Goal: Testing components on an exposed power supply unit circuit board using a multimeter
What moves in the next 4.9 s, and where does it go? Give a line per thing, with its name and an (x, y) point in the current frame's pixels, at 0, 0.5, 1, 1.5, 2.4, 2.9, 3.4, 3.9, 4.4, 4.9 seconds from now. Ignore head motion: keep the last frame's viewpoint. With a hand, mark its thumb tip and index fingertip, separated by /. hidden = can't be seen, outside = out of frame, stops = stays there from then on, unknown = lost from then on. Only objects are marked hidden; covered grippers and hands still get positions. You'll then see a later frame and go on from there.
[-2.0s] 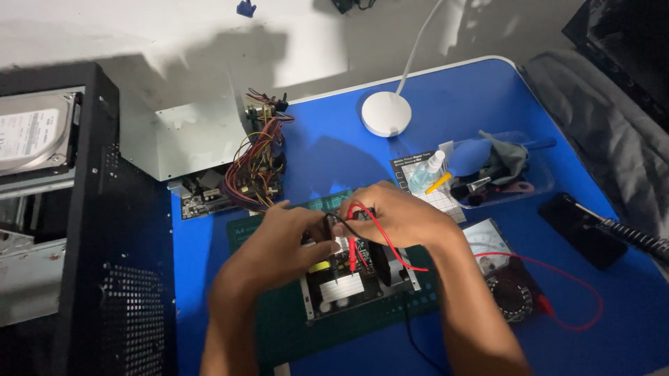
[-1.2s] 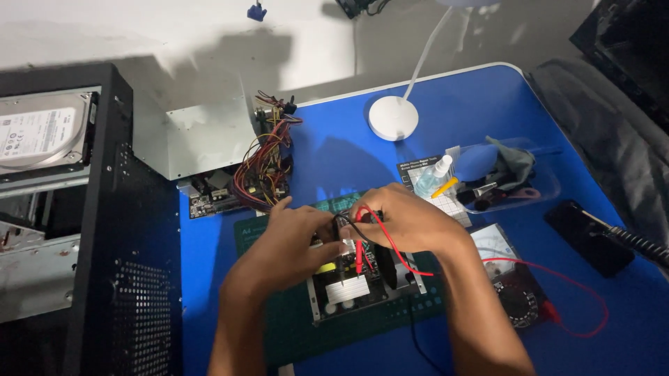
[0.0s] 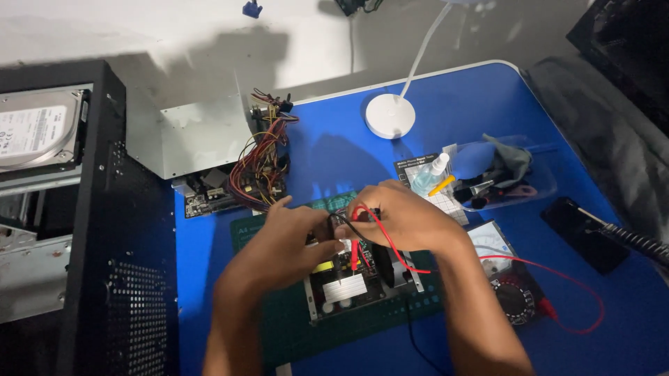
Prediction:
left hand: (341, 247)/(333, 245) (339, 248)/(333, 242) (339, 247)/(331, 244) (339, 247)/(333, 243) (340, 247)/(330, 241) (338, 248)/(330, 242) (338, 248)/(330, 243) (339, 247)/(333, 243) (339, 246)/(335, 240) (343, 247)/(341, 233)
right hand: (343, 227)/(369, 243) (348, 229)/(360, 243) (345, 230)/(364, 243) (345, 228)/(369, 243) (348, 225)/(374, 240) (344, 223)/(371, 238) (344, 225)/(373, 239) (346, 223)/(371, 240) (354, 215)/(378, 230) (357, 221)/(381, 233)

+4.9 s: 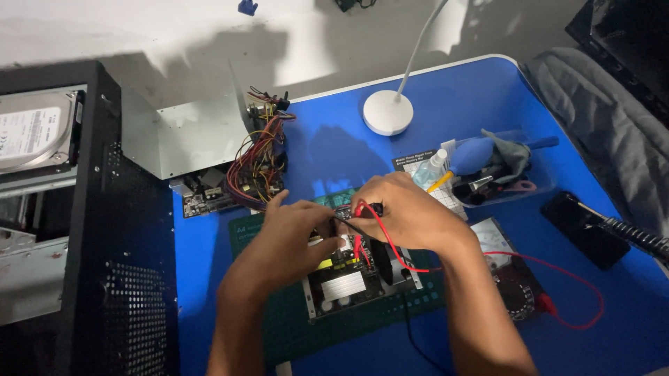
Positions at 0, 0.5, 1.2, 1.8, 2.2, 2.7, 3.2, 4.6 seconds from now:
red multimeter probe: (358, 237) (355, 232) (358, 219) (359, 221) (357, 221) (356, 218) (354, 215) (352, 212)
black multimeter probe: (332, 229) (334, 229) (342, 234) (349, 234) (347, 228) stops
left hand: (341, 244)/(339, 231) (338, 248)/(344, 235) (342, 248)/(355, 231) stops
right hand: (355, 218)/(378, 230) (351, 214)/(375, 230) (342, 204)/(355, 212) (339, 208)/(354, 214) (342, 205)/(352, 211) (342, 202)/(354, 214) (341, 201)/(356, 214) (349, 204)/(356, 212)

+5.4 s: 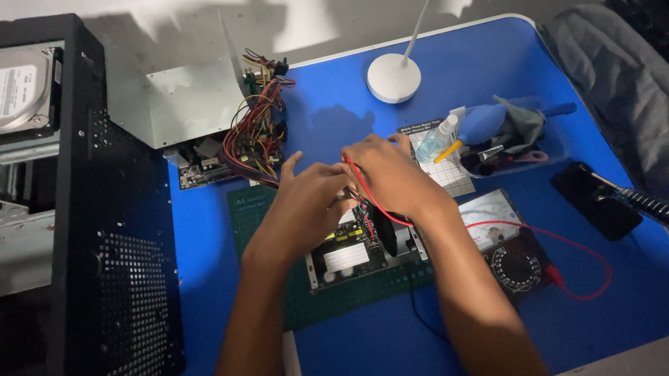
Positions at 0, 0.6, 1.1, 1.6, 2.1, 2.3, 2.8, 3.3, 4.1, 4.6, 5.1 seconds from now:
right hand: (351, 173)/(359, 187) (341, 164)/(356, 185) (346, 167)/(357, 185) (344, 166)/(357, 187) (337, 169)/(358, 185) (340, 170)/(359, 184) (345, 170)/(360, 185) (343, 169)/(359, 186) stops

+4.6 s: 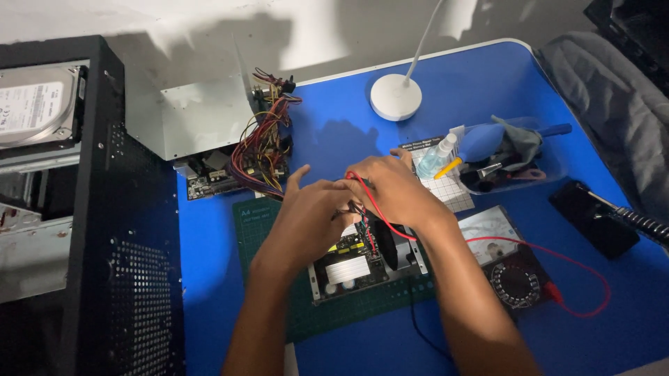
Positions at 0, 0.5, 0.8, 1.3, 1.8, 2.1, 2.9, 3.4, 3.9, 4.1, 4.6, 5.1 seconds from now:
left hand: (351, 221)/(358, 216) (350, 218)/(356, 215) (351, 220)/(359, 215) (352, 220)/(359, 213) (351, 220)/(359, 215) (351, 222)/(358, 212) (350, 214)/(360, 208) (354, 209)/(363, 197) (351, 210)/(360, 194) (353, 210)/(363, 194) (346, 210)/(352, 207) (343, 211)/(347, 208)
right hand: (346, 180)/(358, 200) (348, 179)/(361, 201) (349, 179)/(361, 201) (349, 180)/(359, 202) (349, 180)/(360, 201) (348, 181)/(362, 201) (347, 175)/(360, 192) (353, 175)/(373, 192) (353, 176)/(371, 196) (352, 177)/(373, 198) (352, 177)/(363, 198) (348, 179)/(351, 194)

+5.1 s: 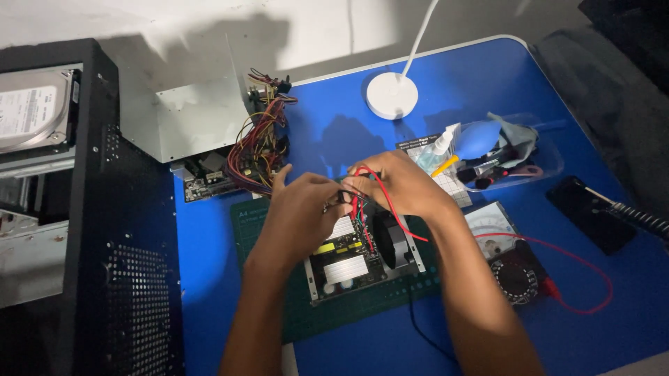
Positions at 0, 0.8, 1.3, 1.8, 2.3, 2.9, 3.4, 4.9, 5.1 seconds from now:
right hand: (344, 178)/(348, 193) (346, 183)/(359, 199) (345, 181)/(362, 198) (343, 182)/(362, 202) (344, 180)/(359, 199) (341, 184)/(361, 200) (345, 184)/(365, 199) (342, 186)/(359, 203) (342, 185)/(362, 203)

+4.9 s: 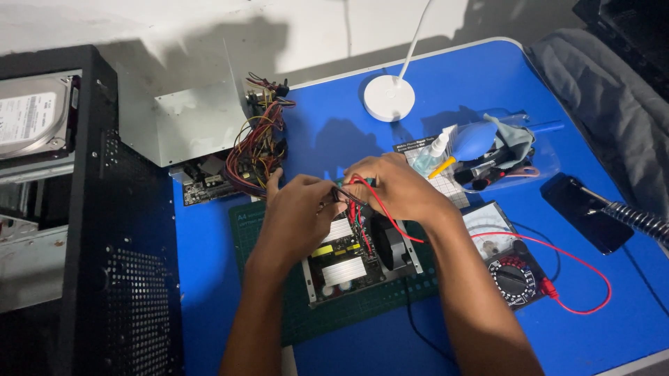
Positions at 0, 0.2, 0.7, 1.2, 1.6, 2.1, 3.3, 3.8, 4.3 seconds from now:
red multimeter probe: (352, 207) (351, 207) (351, 207) (352, 207) (359, 202) (357, 198) (358, 187) (364, 180) (357, 174)
right hand: (339, 188)/(356, 205) (339, 187)/(358, 204) (338, 185)/(363, 204) (339, 184)/(362, 202) (347, 178)/(361, 194) (343, 176)/(360, 193) (349, 159)/(365, 183) (360, 154)/(368, 176) (352, 162)/(354, 177)

